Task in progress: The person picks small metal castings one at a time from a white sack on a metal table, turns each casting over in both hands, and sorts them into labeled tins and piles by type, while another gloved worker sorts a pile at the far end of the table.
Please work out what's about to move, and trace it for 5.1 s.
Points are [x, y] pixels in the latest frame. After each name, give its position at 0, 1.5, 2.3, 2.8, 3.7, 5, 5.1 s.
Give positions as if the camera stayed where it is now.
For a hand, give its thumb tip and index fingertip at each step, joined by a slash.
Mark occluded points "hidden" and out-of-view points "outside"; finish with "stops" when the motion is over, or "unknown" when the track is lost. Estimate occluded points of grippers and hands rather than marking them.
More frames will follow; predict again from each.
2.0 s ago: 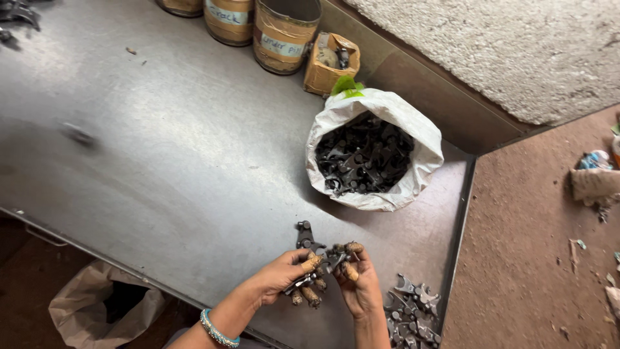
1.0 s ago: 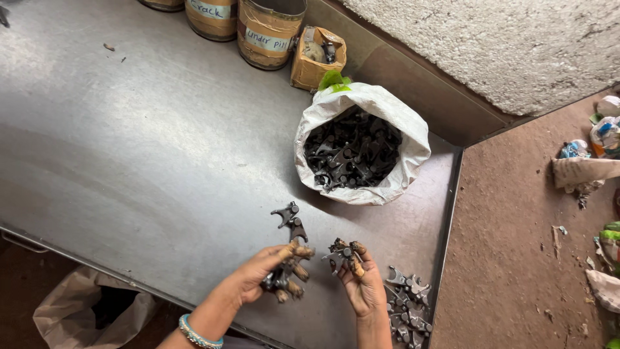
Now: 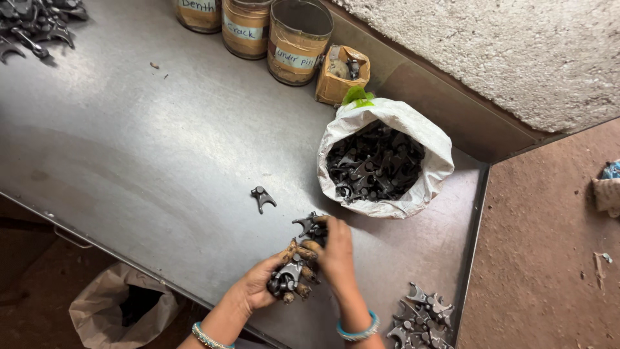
bunch of dark metal castings: [287, 276] [278, 270] [378, 152] hidden hidden hidden hidden
forked metal casting: [306, 224] [324, 263] hidden hidden hidden hidden hidden
forked metal casting: [263, 199] [263, 199] [263, 199] [267, 203] [320, 254] hidden hidden
forked metal casting: hidden [257, 186] [257, 186] [260, 187] [316, 236] stops
forked metal casting: hidden [306, 223] [306, 225] [306, 226] [314, 280] [211, 237] [200, 239]
left hand: [291, 253]/[307, 252] [276, 244]/[295, 247] [365, 143]/[365, 121] [267, 215]/[271, 178] [301, 262]/[310, 261] [210, 215]/[211, 206] [201, 216]/[202, 204]
right hand: [309, 240]/[320, 223] [314, 271]/[320, 254] [403, 179]/[415, 165] [307, 238]/[309, 218] [334, 281]/[337, 271] [319, 243]/[334, 224] [318, 244]/[333, 225]

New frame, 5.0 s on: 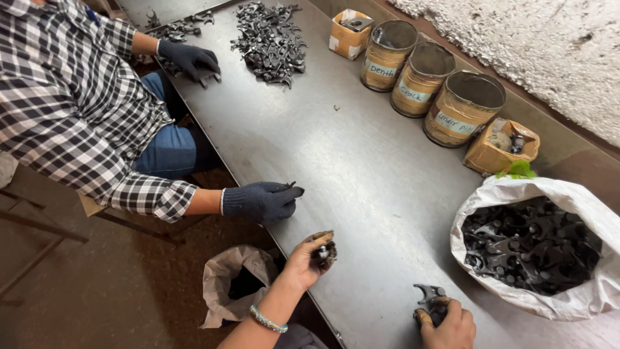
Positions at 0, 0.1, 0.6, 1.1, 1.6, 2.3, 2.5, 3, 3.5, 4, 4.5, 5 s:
forked metal casting: [429, 294] [429, 294] [429, 294] [429, 294] [429, 294] [429, 294] [429, 294] [429, 294] [429, 294] [429, 294] [429, 294] [418, 305]
forked metal casting: [325, 254] [315, 252] [301, 241] hidden hidden hidden hidden hidden hidden hidden hidden hidden
forked metal casting: hidden [288, 192] [288, 192] [281, 195] [290, 199] [300, 205] [310, 235] outside outside outside hidden hidden
left hand: [330, 235]/[332, 228] [322, 233]/[325, 223] [304, 221]/[308, 217] [297, 194]/[288, 186] [298, 180]/[290, 172] [308, 214]/[294, 196] [318, 246]/[304, 228] outside [351, 275]/[362, 255] [347, 268]/[360, 244] [394, 317]/[416, 274] [399, 327]/[423, 294]
right hand: [417, 310]/[441, 298] [416, 311]/[440, 298] [416, 312]/[438, 299] [416, 308]/[439, 296] [414, 306]/[436, 295] [417, 307]/[439, 294] [416, 308]/[438, 297] outside outside outside outside [418, 328]/[435, 319]

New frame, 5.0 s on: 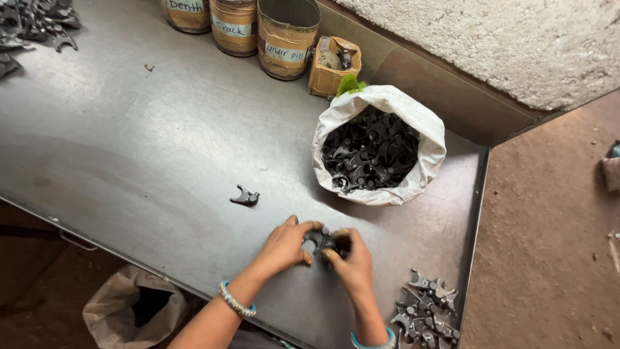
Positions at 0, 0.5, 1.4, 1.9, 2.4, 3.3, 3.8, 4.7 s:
forked metal casting: [316, 238] [324, 251] [327, 251] hidden hidden hidden hidden hidden
forked metal casting: [331, 245] [343, 274] hidden hidden hidden hidden hidden hidden
bunch of dark metal castings: hidden hidden [281, 269] [276, 273] [272, 277] [228, 216] [275, 253] [288, 285]
forked metal casting: [245, 197] [245, 197] [245, 197] [245, 197] [245, 197] [270, 220] [326, 253] hidden
forked metal casting: hidden hidden [238, 194] [238, 194] [238, 194] [239, 193] [288, 241] [303, 267]
forked metal casting: hidden hidden hidden [234, 178] [234, 178] [246, 179] [297, 228] [310, 240]
left hand: [310, 261]/[319, 224] [319, 276]/[320, 271] [282, 244]/[290, 251] [283, 245]/[291, 249] [283, 249]/[292, 255] [252, 204]/[246, 173] [288, 261]/[293, 220] [284, 252]/[306, 256]
right hand: [326, 252]/[336, 238] [357, 286]/[361, 261] [340, 263]/[332, 235] [339, 281]/[349, 266] [355, 278]/[348, 266] [281, 233]/[288, 207] [341, 266]/[339, 250] [328, 266]/[323, 253]

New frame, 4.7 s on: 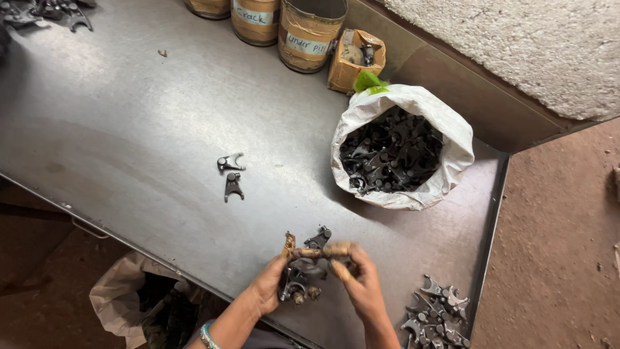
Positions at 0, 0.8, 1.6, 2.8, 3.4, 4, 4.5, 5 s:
bunch of dark metal castings: [295, 281] [298, 286] [286, 270] [327, 274] hidden hidden hidden hidden
forked metal casting: [319, 238] [368, 263] hidden hidden hidden hidden hidden hidden
forked metal casting: [232, 186] [232, 186] [232, 186] [232, 186] [232, 186] [237, 192] [314, 235] [335, 236]
forked metal casting: [231, 163] [231, 163] [231, 163] [231, 163] [231, 163] [236, 175] [302, 235] [331, 234]
forked metal casting: hidden hidden hidden [242, 157] [242, 157] [239, 155] [328, 239] [339, 288]
left hand: [292, 248]/[314, 253] [317, 277]/[324, 256] [279, 246]/[300, 245] [327, 250]/[339, 253] [314, 185]/[306, 159] [231, 210]/[205, 145] [296, 252]/[302, 217] [319, 246]/[321, 219]
right hand: [337, 265]/[332, 251] [380, 270]/[376, 260] [322, 252]/[319, 233] [348, 262]/[354, 251] [351, 251]/[353, 243] [265, 180]/[234, 152] [322, 251]/[325, 230] [350, 305]/[339, 283]

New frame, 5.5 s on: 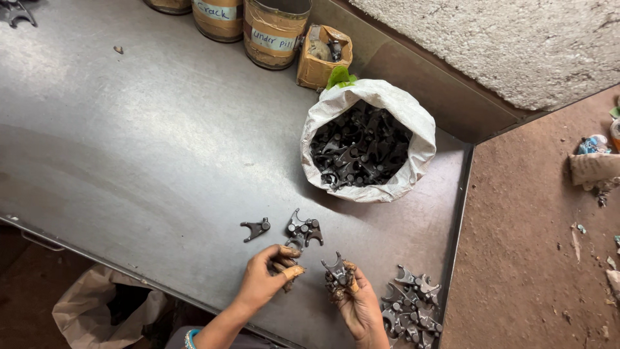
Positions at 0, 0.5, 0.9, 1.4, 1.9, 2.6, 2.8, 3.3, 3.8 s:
forked metal casting: [313, 233] [319, 232] [318, 267] [336, 267] hidden hidden hidden hidden hidden
forked metal casting: [296, 224] [296, 224] [296, 224] [296, 224] [296, 224] [296, 224] [296, 224] [296, 224] [327, 239]
forked metal casting: [256, 229] [256, 229] [258, 227] [287, 227] [301, 235] [301, 235] [301, 235] [301, 235] [306, 239]
bunch of dark metal castings: hidden [288, 260] [231, 237] [263, 253] [294, 269] [283, 251] [282, 260] [248, 246] [191, 217]
forked metal casting: hidden hidden hidden hidden hidden [317, 271] [320, 276] [395, 284] hidden
left hand: [300, 271]/[297, 255] [282, 240]/[294, 253] [255, 232]/[242, 217] [286, 233]/[283, 220] [286, 250]/[301, 252] [300, 247]/[303, 232] [300, 258]/[303, 244] [269, 242]/[268, 232] [217, 219]/[174, 174]
right hand: [347, 276]/[343, 265] [321, 245]/[321, 225] [318, 271]/[331, 244] [348, 270]/[348, 263] [322, 265]/[322, 257] [317, 279]/[328, 259] [322, 286]/[333, 266] [388, 293]/[400, 279] [320, 252]/[314, 228]

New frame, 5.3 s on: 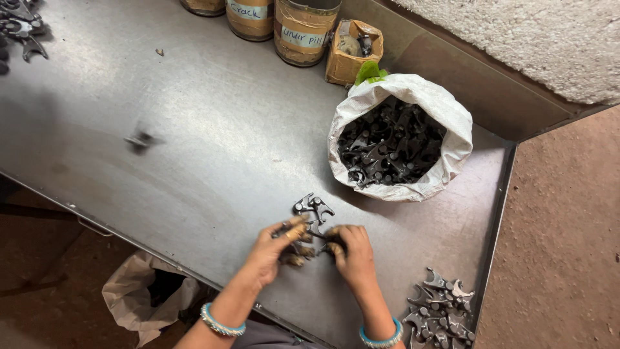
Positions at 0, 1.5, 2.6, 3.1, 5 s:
bunch of dark metal castings: [289, 239] [308, 258] [318, 257] [378, 149] hidden
forked metal casting: [327, 240] [360, 264] hidden hidden hidden
forked metal casting: hidden hidden [339, 256] [386, 268] [415, 341]
left hand: [298, 229]/[305, 220] [307, 239]/[322, 236] [301, 239]/[331, 241] [368, 127]/[379, 141] unknown
right hand: [331, 245]/[332, 230] [375, 269]/[370, 258] [324, 258]/[331, 243] [395, 280]/[412, 259] [410, 320]/[410, 336]

